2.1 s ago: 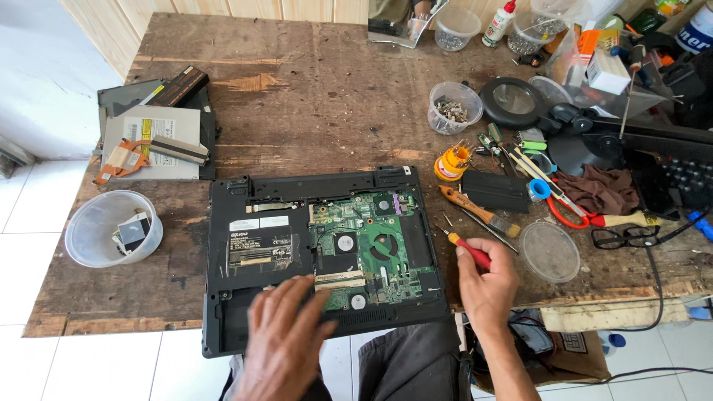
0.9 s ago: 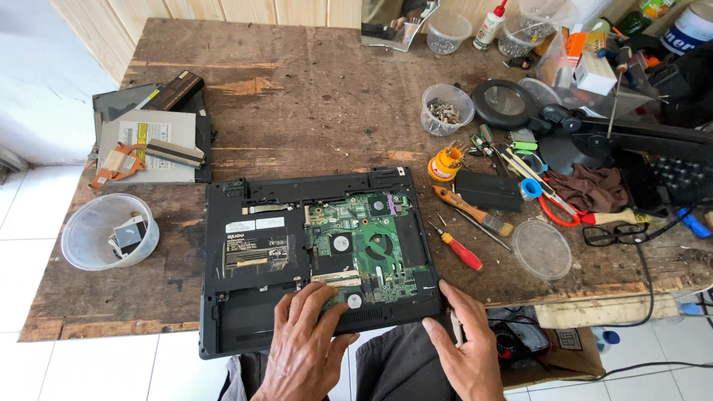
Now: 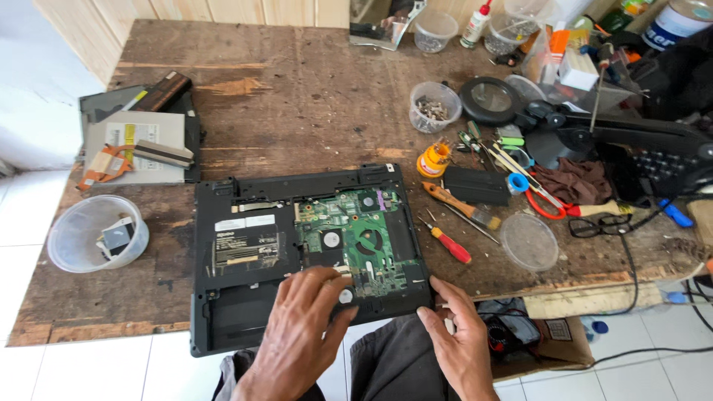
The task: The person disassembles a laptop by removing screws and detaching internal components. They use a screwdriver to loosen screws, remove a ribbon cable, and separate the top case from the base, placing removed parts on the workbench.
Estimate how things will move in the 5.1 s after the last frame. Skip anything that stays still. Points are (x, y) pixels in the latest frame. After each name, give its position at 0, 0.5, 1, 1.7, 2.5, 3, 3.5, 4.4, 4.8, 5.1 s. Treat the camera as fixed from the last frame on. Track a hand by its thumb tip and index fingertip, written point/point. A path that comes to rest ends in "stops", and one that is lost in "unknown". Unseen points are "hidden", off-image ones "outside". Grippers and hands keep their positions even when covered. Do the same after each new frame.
black laptop with exposed motherboard: (311, 255) (312, 253) (310, 253) (309, 253) (310, 249) (310, 242) (314, 236) (309, 229) (309, 225) (310, 223)
left hand: (355, 311)/(350, 282) (368, 323)/(354, 298) (383, 323)/(373, 292) (392, 303)/(386, 307) (226, 349)/(192, 336) (240, 331)/(193, 311) (256, 335)/(207, 321) (229, 319)/(172, 290) (231, 302)/(164, 285) (237, 299)/(165, 283)
right hand: (424, 310)/(432, 279) (417, 314)/(434, 279) (423, 303)/(431, 278) (419, 312)/(430, 278) (410, 311)/(432, 278) (421, 302)/(440, 274) (432, 283)/(437, 259) (430, 274)/(441, 251) (345, 301)/(346, 266) (328, 298)/(327, 260)

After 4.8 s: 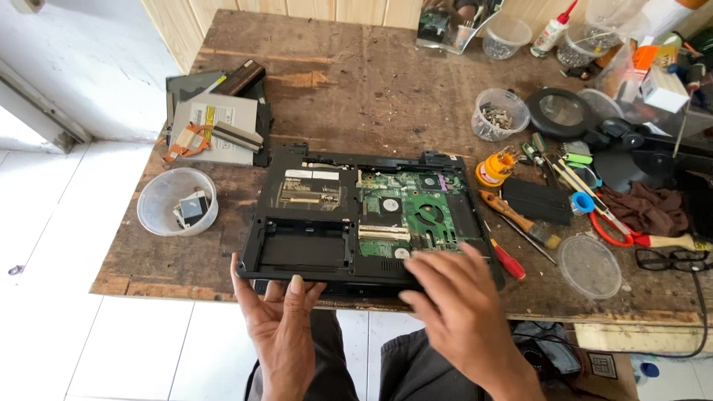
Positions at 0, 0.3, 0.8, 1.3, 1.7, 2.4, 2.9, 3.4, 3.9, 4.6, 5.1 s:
black laptop with exposed motherboard: (368, 218) (370, 217) (371, 217) (368, 213) (366, 213) (364, 211) (363, 212) (367, 209) (370, 207) (365, 203) (364, 201)
left hand: (294, 281)/(234, 256) (299, 279)/(233, 255) (363, 282)/(337, 257) (379, 280)/(361, 259) (378, 282)/(368, 254) (374, 284)/(365, 263) (373, 287)/(366, 266) (379, 281)/(363, 260) (381, 279)/(364, 257) (377, 272)/(371, 252) (374, 271)/(372, 257)
right hand: (402, 296)/(408, 262) (383, 291)/(385, 254) (385, 283)/(387, 252) (387, 277)/(387, 245) (421, 284)/(437, 246) (454, 294)/(464, 270) (440, 292)/(442, 263) (450, 278)/(454, 255) (456, 272)/(461, 258) (441, 282)/(455, 257) (458, 279)/(481, 247)

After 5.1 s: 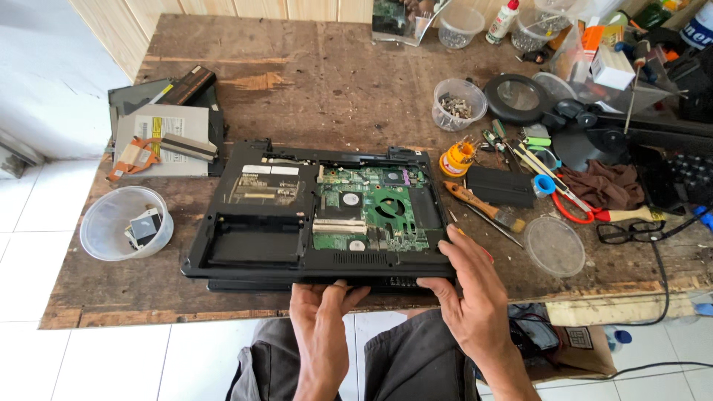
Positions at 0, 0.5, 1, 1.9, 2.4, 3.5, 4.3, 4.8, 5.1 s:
left hand: (339, 279)/(338, 264) (327, 281)/(300, 257) (347, 236)/(314, 219) (336, 238)/(338, 207) (335, 231)/(338, 200) (339, 228)/(338, 201) (335, 224)/(333, 206) (354, 234)/(351, 226) (357, 243)/(349, 235)
right hand: (425, 278)/(443, 244) (412, 283)/(439, 248) (432, 225)/(479, 189) (436, 209)/(493, 182) (437, 200)/(499, 172) stops

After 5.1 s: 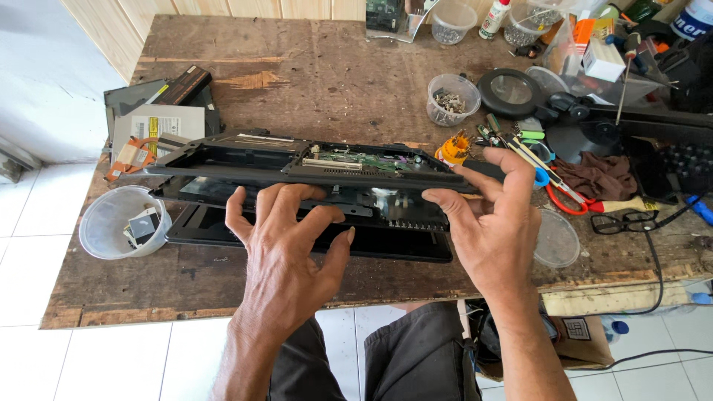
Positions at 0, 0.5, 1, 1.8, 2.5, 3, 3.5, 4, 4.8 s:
black laptop with exposed motherboard: (314, 192) (314, 191) (313, 192) (315, 204) (319, 205) (317, 206) (310, 201) (305, 202) (329, 182)
left hand: (350, 236)/(342, 228) (350, 236)/(342, 230) (344, 229)/(342, 212) (329, 276)/(335, 271) (347, 314)/(336, 277) (283, 295)/(210, 271) (266, 234)/(191, 205) (386, 301)/(315, 269) (344, 293)/(295, 243)
right hand: (428, 191)/(486, 159) (430, 192)/(486, 160) (428, 196)/(484, 158) (383, 280)/(402, 233) (428, 262)/(447, 229) (426, 244)/(434, 228) (406, 273)/(413, 252) (431, 178)/(437, 163) (433, 210)/(443, 193)

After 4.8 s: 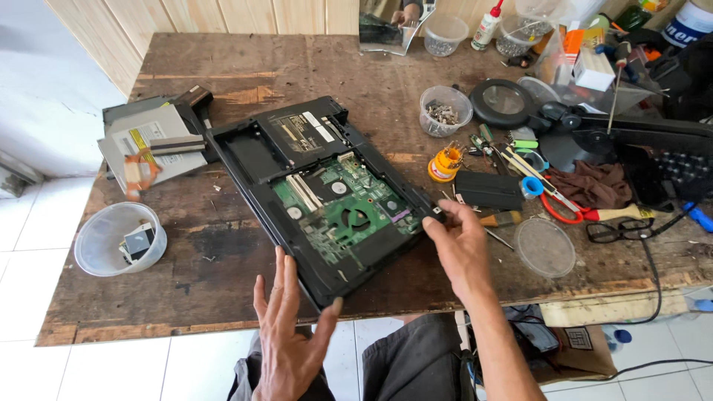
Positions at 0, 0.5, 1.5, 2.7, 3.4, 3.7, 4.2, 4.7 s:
black laptop with exposed motherboard: (323, 195) (322, 199) (353, 185) (359, 175) (349, 166) (352, 162) (344, 172) (340, 178)
left hand: (338, 305)/(288, 256) (301, 311)/(268, 273) (298, 260)/(281, 245) (317, 250)/(288, 223) (300, 224)/(286, 198) (287, 217)/(281, 201) (276, 241)/(274, 237) (263, 261)/(253, 245)
right hand: (427, 221)/(437, 203) (415, 247)/(426, 221) (409, 244)/(405, 240) (395, 253)/(404, 241) (405, 225)/(395, 222) (423, 264)/(427, 226) (411, 280)/(420, 238) (403, 286)/(399, 270)

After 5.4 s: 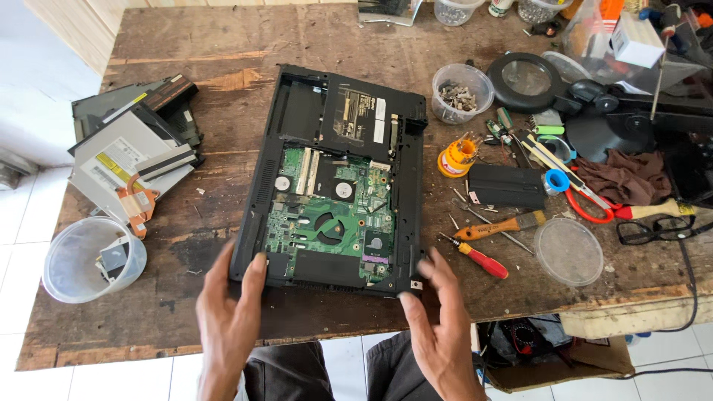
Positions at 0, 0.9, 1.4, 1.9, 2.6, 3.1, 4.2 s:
black laptop with exposed motherboard: (332, 182) (334, 205) (334, 209) (340, 210) stops
left hand: (258, 259)/(238, 239) (368, 288)/(375, 229) (371, 286)/(375, 230) (363, 287)/(367, 233) (369, 291)/(369, 231) (360, 291)/(365, 232) (367, 286)/(367, 235)
right hand: (408, 299)/(421, 264) (408, 266)/(396, 249) (405, 261)/(392, 252) (406, 259)/(392, 259) (405, 259)/(391, 259) (424, 263)/(412, 237) (429, 322)/(431, 285)

